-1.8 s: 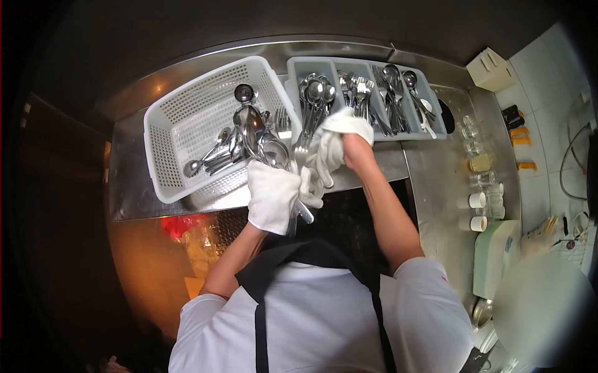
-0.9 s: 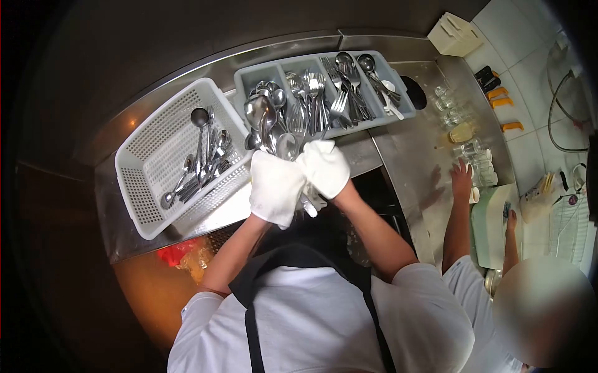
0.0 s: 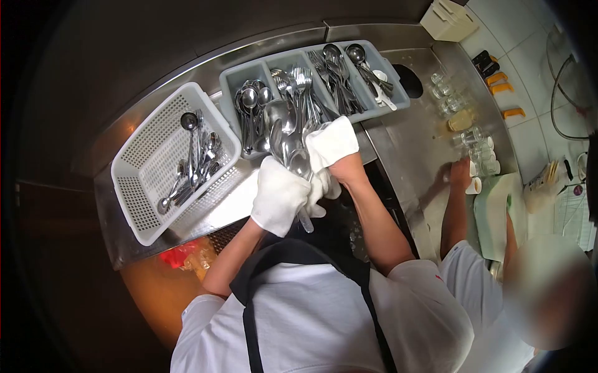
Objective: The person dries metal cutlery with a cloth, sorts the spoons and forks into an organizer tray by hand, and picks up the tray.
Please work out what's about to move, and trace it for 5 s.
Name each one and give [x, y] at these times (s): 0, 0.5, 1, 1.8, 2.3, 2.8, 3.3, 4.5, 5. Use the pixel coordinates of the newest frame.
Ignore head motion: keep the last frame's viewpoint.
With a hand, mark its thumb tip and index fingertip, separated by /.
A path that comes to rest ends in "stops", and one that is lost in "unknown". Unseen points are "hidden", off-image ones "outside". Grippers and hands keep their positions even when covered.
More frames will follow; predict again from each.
white drying cloth: [308, 173] [289, 184] [289, 178] [289, 178] [305, 187] [292, 187] [265, 194] [252, 190] [234, 194]
bunch of metal spoons and forks: [288, 145] [268, 145] [258, 145] [263, 143] [269, 190] [266, 160] [234, 164] [219, 157] [201, 167]
left hand: [311, 183]/[307, 191] [295, 191]/[286, 192] [283, 178]/[284, 177] [294, 185]/[292, 190] [295, 236]/[288, 231] [299, 207]/[293, 210] [275, 204]/[267, 208] [241, 192]/[234, 194] [238, 195]/[237, 204]
right hand: [311, 144]/[317, 132] [301, 150]/[298, 142] [305, 123]/[300, 131] [298, 141]/[295, 137] [335, 155]/[321, 155] [301, 143]/[310, 124] [264, 174]/[266, 169] [264, 130]/[257, 141] [249, 140]/[248, 129]

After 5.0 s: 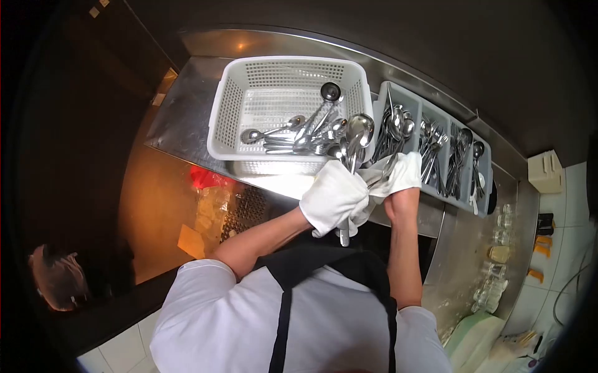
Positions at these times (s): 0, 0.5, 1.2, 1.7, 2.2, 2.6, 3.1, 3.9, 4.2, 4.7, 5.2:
white drying cloth: [355, 191] [365, 189] [364, 195] [388, 202] [441, 215] [416, 208] [418, 222] [441, 219] [445, 229] [435, 220] [425, 218]
bunch of metal spoons and forks: [353, 149] [360, 155] [362, 159] [386, 182] [380, 164] [402, 187] [410, 205] [452, 200] [451, 202] [439, 191] [430, 189]
left hand: [365, 196]/[359, 203] [360, 208]/[360, 207] [357, 206]/[355, 201] [386, 211]/[395, 203] [362, 203]/[362, 204] [396, 218]/[408, 195] [410, 231]/[405, 233] [441, 238]/[435, 239] [445, 223]/[439, 228] [434, 228]/[432, 223] [431, 222]/[426, 223]
right hand: [397, 161]/[400, 152] [398, 167]/[386, 167] [419, 168]/[398, 156] [409, 183]/[418, 164] [494, 262]/[515, 241] [445, 183]/[453, 167] [455, 196]/[451, 191] [476, 186]/[467, 186] [476, 218]/[474, 207] [456, 199]/[456, 191] [454, 201]/[450, 198]

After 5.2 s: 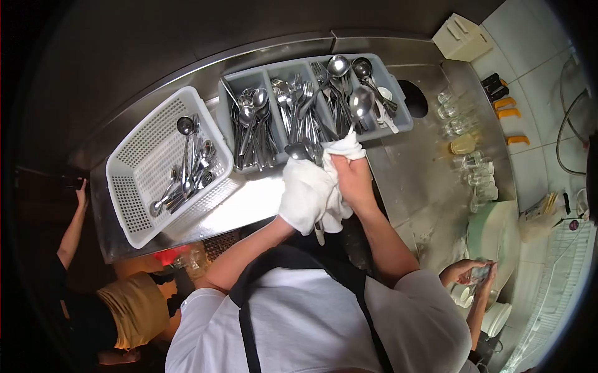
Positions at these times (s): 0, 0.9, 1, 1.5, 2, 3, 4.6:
white drying cloth: [320, 185] [329, 176] [332, 181] [296, 175] [304, 172] [274, 195] [324, 186]
bunch of metal spoons and forks: [303, 155] [320, 153] [315, 156] [260, 144] [272, 134] [252, 162] [342, 169]
left hand: [327, 185]/[322, 189] [339, 176]/[337, 183] [338, 181]/[336, 185] [294, 167]/[286, 168] [304, 154]/[300, 161] [279, 193]/[272, 194] [315, 184]/[311, 184]
right hand: [342, 145]/[338, 144] [343, 152]/[341, 146] [351, 141]/[348, 138] [316, 150]/[312, 146] [343, 148]/[331, 136] [282, 154]/[282, 154] [364, 129]/[358, 133]

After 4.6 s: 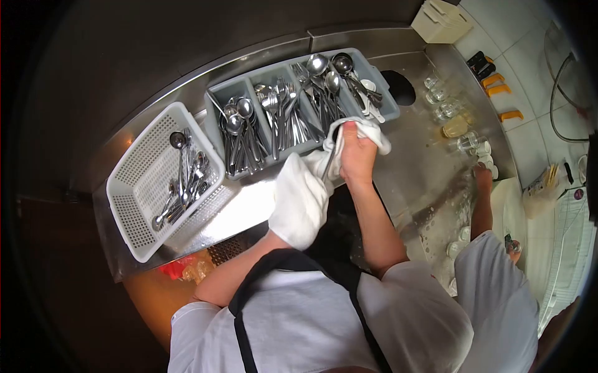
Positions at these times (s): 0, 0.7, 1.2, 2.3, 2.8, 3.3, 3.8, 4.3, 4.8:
white drying cloth: [313, 182] [370, 147] [148, 294] [120, 313] [122, 309] [124, 315] [127, 313] stops
bunch of metal cutlery with small ladle: [184, 189] [184, 189] [184, 189] [176, 195] [180, 188] [165, 193] [166, 207] [160, 222] [157, 206]
left hand: [304, 181]/[300, 182] [354, 102]/[369, 112] [133, 282]/[132, 268] [120, 305]/[111, 295] [124, 300]/[117, 288] [125, 301]/[120, 288] [125, 301]/[121, 287] [125, 303]/[122, 288] [125, 303]/[126, 290]
right hand: [346, 122]/[340, 127] [423, 159]/[402, 146] [270, 245]/[253, 228] [180, 182]/[177, 182] [167, 174]/[179, 164] [152, 174]/[157, 170] [168, 213]/[167, 202] [166, 230]/[167, 220] [153, 206]/[160, 194]

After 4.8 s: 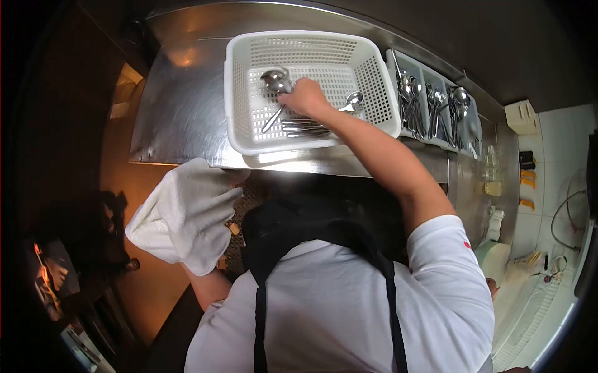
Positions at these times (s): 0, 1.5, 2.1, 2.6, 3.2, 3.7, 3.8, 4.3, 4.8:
white drying cloth: [185, 214] [224, 153] [214, 144] [228, 168] [204, 151] [207, 154] [207, 151] [210, 154] [210, 146]
white perforated plastic basket: [306, 95] [294, 99] [293, 99] [293, 99] [292, 94] [296, 90] [297, 88] [309, 105] [303, 106]
bunch of metal cutlery with small ladle: [292, 103] [326, 95] [323, 113] [310, 61] [326, 100] [312, 68] [310, 69] [338, 68] [379, 69]
left hand: [188, 199]/[197, 178] [245, 148]/[237, 149] [232, 123]/[228, 131] [242, 168]/[240, 156] [223, 151]/[220, 143] [227, 142]/[224, 148] [227, 140]/[223, 148] [223, 147]/[216, 145] [221, 120]/[217, 126]
right hand: [283, 99]/[297, 94] [346, 92]/[338, 85] [340, 117]/[333, 109] [321, 66]/[326, 61] [317, 108]/[329, 118] [315, 75]/[319, 77] [313, 81]/[321, 79] [325, 68]/[345, 64] [351, 58]/[366, 60]

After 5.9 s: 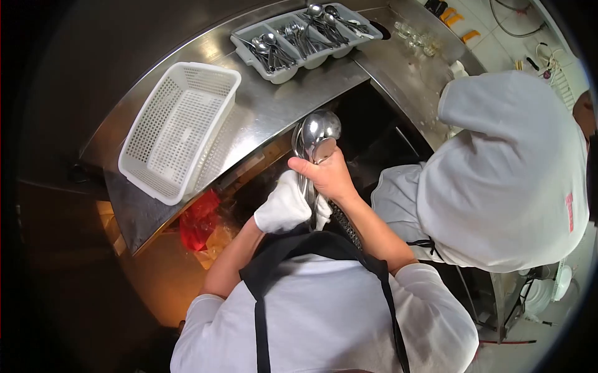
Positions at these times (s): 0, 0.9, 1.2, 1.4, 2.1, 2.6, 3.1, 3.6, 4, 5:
white drying cloth: [288, 203] [274, 214] [272, 210] [273, 208] [274, 211] [278, 210] [268, 214] [267, 213] [242, 187] [272, 169]
bunch of metal cutlery with small ladle: [315, 149] [286, 179] [286, 174] [285, 171] [289, 175] [280, 167] [274, 180] [278, 176] [231, 121] [151, 126]
left hand: [311, 198]/[313, 182] [303, 198]/[298, 192] [302, 191]/[298, 182] [298, 192]/[292, 182] [304, 213]/[297, 206] [299, 204]/[296, 204] [296, 207]/[289, 209] [292, 199]/[278, 197] [241, 158]/[218, 129] [167, 148]/[162, 133]
right hand: [290, 163]/[300, 147] [297, 150]/[299, 138] [297, 160]/[298, 130] [282, 169]/[298, 127] [313, 161]/[313, 137] [273, 174]/[293, 144] [277, 158]/[273, 141] [292, 157]/[287, 135] [288, 166]/[260, 153] [351, 149]/[334, 148]

